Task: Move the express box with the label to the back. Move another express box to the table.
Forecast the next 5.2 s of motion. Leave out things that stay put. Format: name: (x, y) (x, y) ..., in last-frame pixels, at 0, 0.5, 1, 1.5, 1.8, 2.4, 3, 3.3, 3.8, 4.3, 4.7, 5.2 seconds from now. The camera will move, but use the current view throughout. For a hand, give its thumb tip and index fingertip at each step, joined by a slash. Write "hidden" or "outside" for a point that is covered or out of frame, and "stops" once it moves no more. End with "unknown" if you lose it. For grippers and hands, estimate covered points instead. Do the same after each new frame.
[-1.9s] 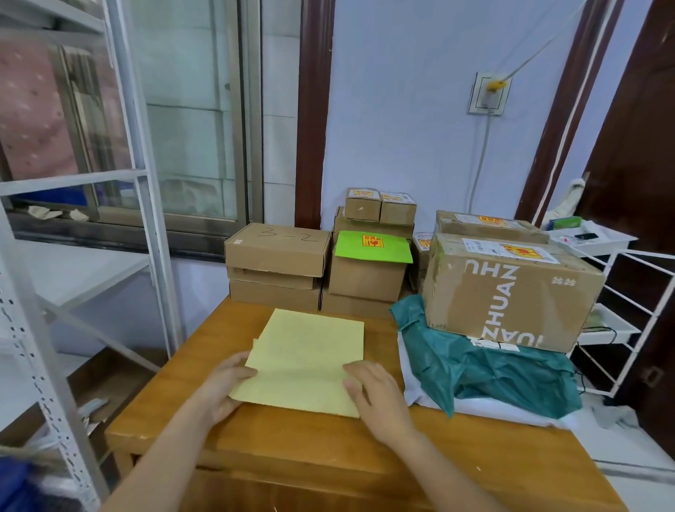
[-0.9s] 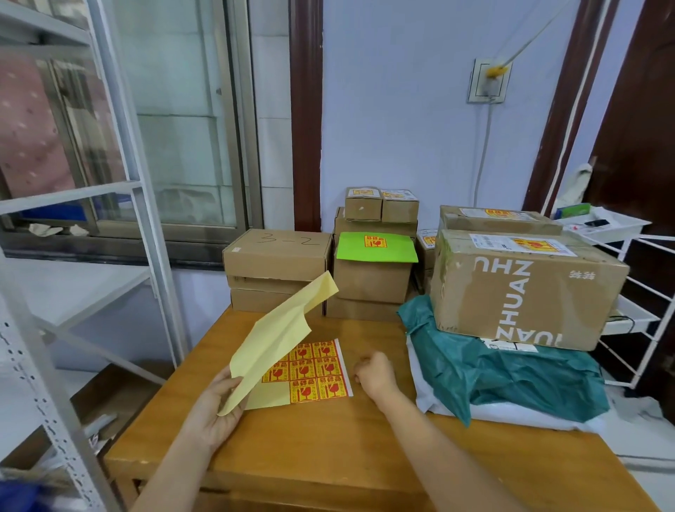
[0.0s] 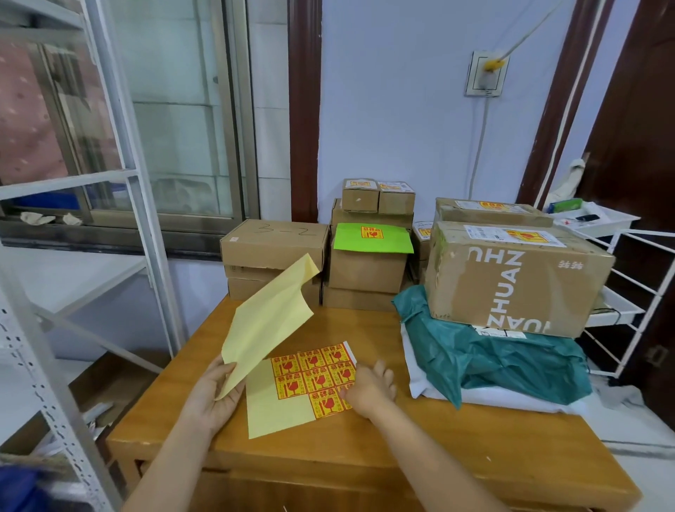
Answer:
blank yellow backing sheet: (266, 320) (274, 329) (274, 332) (278, 363) (258, 370) (261, 393) (201, 348) stops
sheet of red and yellow fragile stickers: (302, 387) (314, 400) (322, 398) (374, 280) (348, 272) (281, 359) (267, 359) (267, 370) stops
flat cardboard box marked 3-2: (274, 244) (274, 244) (274, 244) (274, 244) (274, 244) (274, 244) (274, 244) (274, 244) (274, 239) (257, 245) (284, 290) (311, 331)
red and yellow fragile sticker: (291, 385) (308, 403) (313, 407) (360, 290) (327, 269) (263, 353) (239, 328) stops
red and yellow fragile sticker: (286, 366) (301, 379) (305, 382) (359, 261) (336, 242) (270, 336) (245, 314) stops
left hand: (243, 362)/(240, 346) (240, 366)/(238, 352) (241, 366)/(238, 351) (232, 373)/(228, 354) (206, 377)/(203, 359) (234, 360)/(224, 341) (244, 349)/(236, 334) (238, 286)/(232, 282) (237, 242)/(218, 240) (206, 239)/(189, 249) (221, 290)/(209, 296) (228, 358)/(232, 348)
right hand: (342, 386)/(353, 371) (339, 398)/(375, 373) (353, 394)/(379, 367) (397, 284)/(408, 269) (381, 278)/(397, 267) (311, 355)/(320, 347) (322, 311)/(320, 315) (311, 275)/(319, 261) (303, 262)/(318, 238) (301, 258)/(319, 237) (337, 285)/(345, 274) (367, 323)/(376, 310)

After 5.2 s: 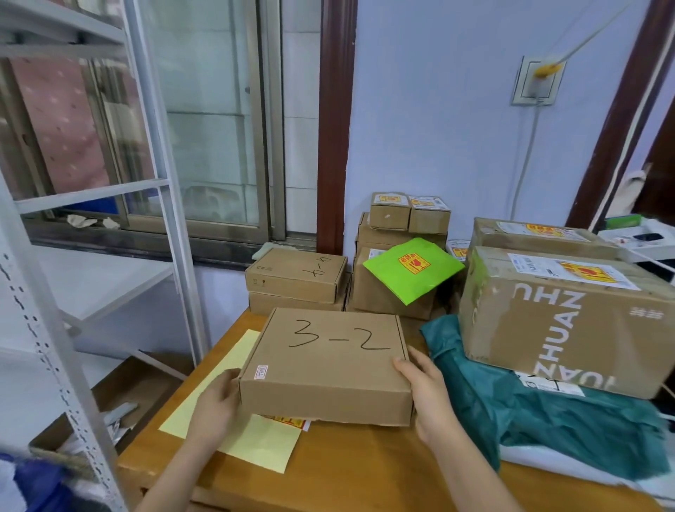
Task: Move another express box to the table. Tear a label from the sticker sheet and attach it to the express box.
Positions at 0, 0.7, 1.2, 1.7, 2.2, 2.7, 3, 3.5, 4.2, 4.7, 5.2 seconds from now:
sheet of red and yellow fragile stickers: (280, 422) (280, 422) (280, 422) (280, 422) (280, 422) (280, 422) (258, 370) (256, 375) (260, 380) (260, 381) (260, 363)
flat cardboard box marked 3-2: (329, 362) (339, 395) (343, 392) (343, 392) (343, 392) (345, 393) (360, 396) (364, 397) stops
bright green envelope: (412, 268) (412, 268) (411, 266) (401, 259) stops
red and yellow fragile sticker: (251, 360) (251, 360) (251, 360) (251, 360) (251, 360) (251, 360) (251, 360) (251, 360) (233, 367) (235, 365) hidden
left hand: (242, 383)/(247, 372) (245, 380)/(244, 368) (256, 363)/(263, 356) (276, 352)/(283, 347) (281, 352)/(289, 346) (277, 387)/(281, 376) (268, 396)/(271, 375) (289, 408)/(260, 371) (252, 364)/(224, 357) (254, 370)/(227, 359) (248, 354)/(225, 343)
right hand: (392, 359)/(401, 342) (401, 387)/(409, 358) (393, 299)/(415, 283) (356, 281)/(383, 264) (361, 290)/(357, 277) (349, 390)/(342, 362) (363, 392)/(357, 364) (373, 380)/(363, 368) (355, 360)/(348, 357) stops

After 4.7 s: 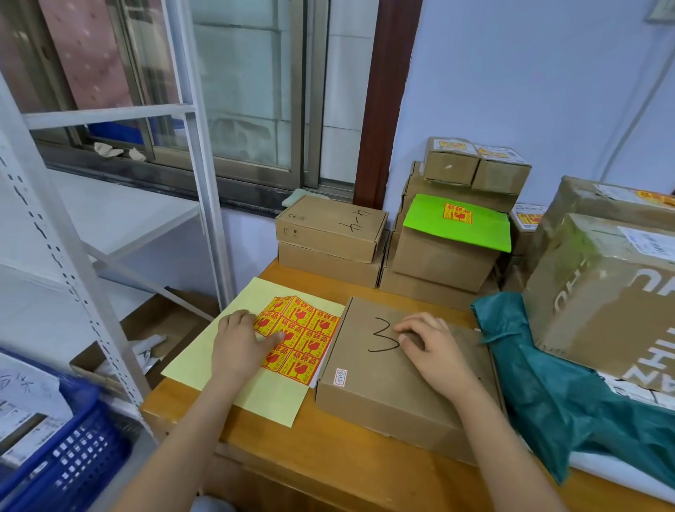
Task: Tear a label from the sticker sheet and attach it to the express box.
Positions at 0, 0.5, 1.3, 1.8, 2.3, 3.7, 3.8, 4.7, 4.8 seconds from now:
sheet of red and yellow fragile stickers: (287, 337) (289, 320) (293, 331) (288, 335) stops
red and yellow fragile sticker: (265, 324) hidden hidden hidden (268, 316) (372, 299) (396, 305) (432, 330) (429, 334)
left hand: (283, 326)/(253, 311) (278, 310)/(252, 295) (284, 323)/(262, 315) (276, 319)/(278, 310) (265, 309)/(273, 305) (349, 294)/(361, 296) (383, 305)/(397, 309) (416, 322)/(418, 334) (413, 327)/(414, 339)
right hand: (399, 333)/(390, 327) (400, 332)/(391, 322) (400, 334)/(390, 328) (393, 331)/(384, 326) (394, 333)/(385, 325) (392, 327)/(382, 315) (401, 326)/(393, 310) (437, 328)/(424, 334) (439, 331)/(425, 340)

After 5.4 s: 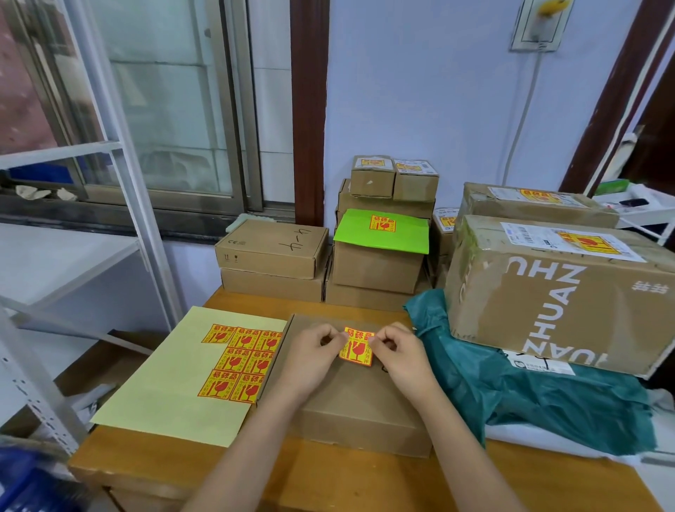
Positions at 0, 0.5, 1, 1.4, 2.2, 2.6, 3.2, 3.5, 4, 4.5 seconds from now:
flat cardboard box marked 3-2: (350, 384) (350, 384) (350, 384) (350, 384) (350, 384) (350, 384) (346, 378) (343, 380) (341, 344) (351, 334)
red and yellow fragile sticker: (358, 346) (356, 357) (355, 358) (355, 360) (355, 360) (360, 314) stops
left hand: (345, 332)/(341, 352) (352, 348)/(338, 361) (352, 350)/(337, 359) (342, 350)/(335, 356) (351, 350)/(341, 330) (338, 342)/(332, 304) (301, 360)/(287, 343) (293, 357)/(282, 349) (286, 325)/(274, 315) (305, 318)/(293, 310)
right hand: (369, 339)/(372, 353) (363, 348)/(368, 357) (357, 356)/(371, 360) (366, 356)/(377, 362) (367, 354)/(363, 340) (379, 344)/(371, 333) (385, 380)/(398, 347) (384, 395)/(426, 358) (385, 359)/(408, 330) (392, 342)/(408, 323)

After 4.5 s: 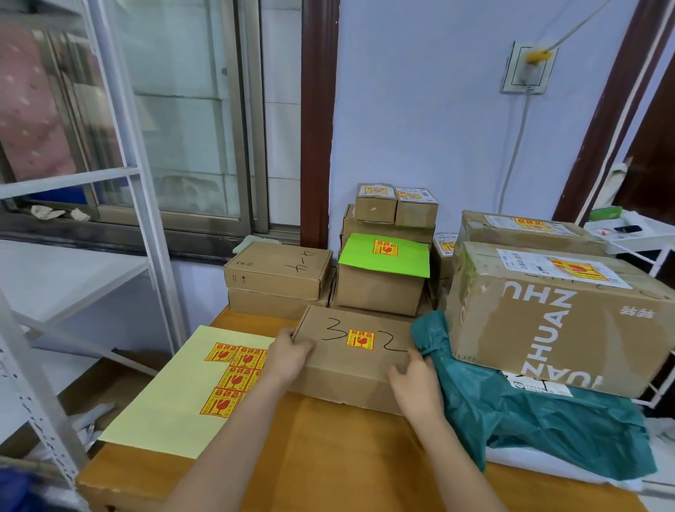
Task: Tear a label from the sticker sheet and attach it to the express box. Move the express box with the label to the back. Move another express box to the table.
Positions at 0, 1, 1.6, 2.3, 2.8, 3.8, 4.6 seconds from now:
flat cardboard box marked 3-2: (354, 355) (361, 345) stops
flat cardboard box marked 4-4: (278, 269) (278, 269) (278, 269) (269, 267) (267, 283) (328, 418) (350, 439)
left hand: (310, 338)/(298, 330) (315, 332)/(305, 328) (249, 291)/(247, 287) (234, 266)/(220, 266) (209, 279)/(199, 287) (242, 434)/(235, 432) (292, 436)/(273, 421)
right hand: (395, 363)/(410, 345) (368, 354)/(371, 338) (315, 303)/(315, 291) (299, 285)/(307, 272) (319, 295)/(323, 286) (406, 429)/(411, 394) (415, 459)/(426, 418)

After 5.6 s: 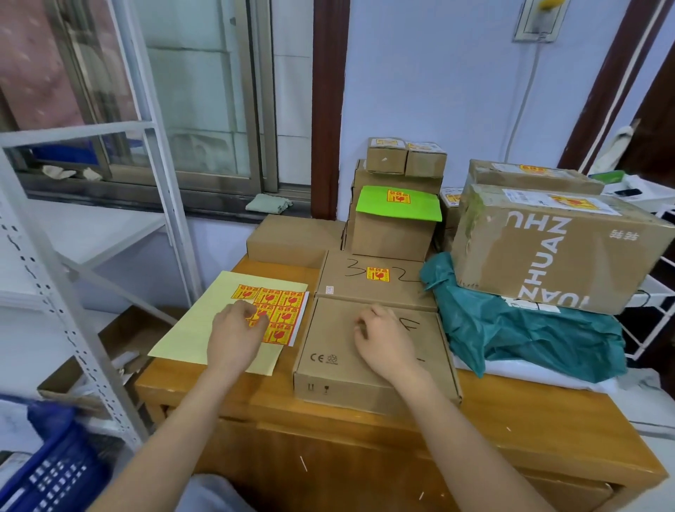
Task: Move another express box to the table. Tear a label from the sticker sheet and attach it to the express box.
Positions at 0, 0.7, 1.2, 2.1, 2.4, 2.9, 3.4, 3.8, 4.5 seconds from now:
red and yellow fragile sticker: (246, 292) (249, 288) (247, 280) (346, 285) (386, 308) (377, 309) (378, 314) (385, 322) (384, 330)
left hand: (263, 310)/(252, 306) (258, 287)/(247, 276) (243, 281)/(239, 282) (336, 285)/(335, 288) (376, 316)/(373, 313) (386, 327)/(381, 328) (364, 311)/(370, 318) (372, 319)/(378, 330) (369, 318)/(367, 334)
right hand: (357, 322)/(354, 317) (364, 334)/(353, 327) (365, 331)/(355, 327) (377, 319)/(366, 319) (383, 310)/(375, 323) (386, 318)/(382, 328) (390, 317)/(384, 327) (400, 320)/(394, 331) (397, 323)/(395, 333)

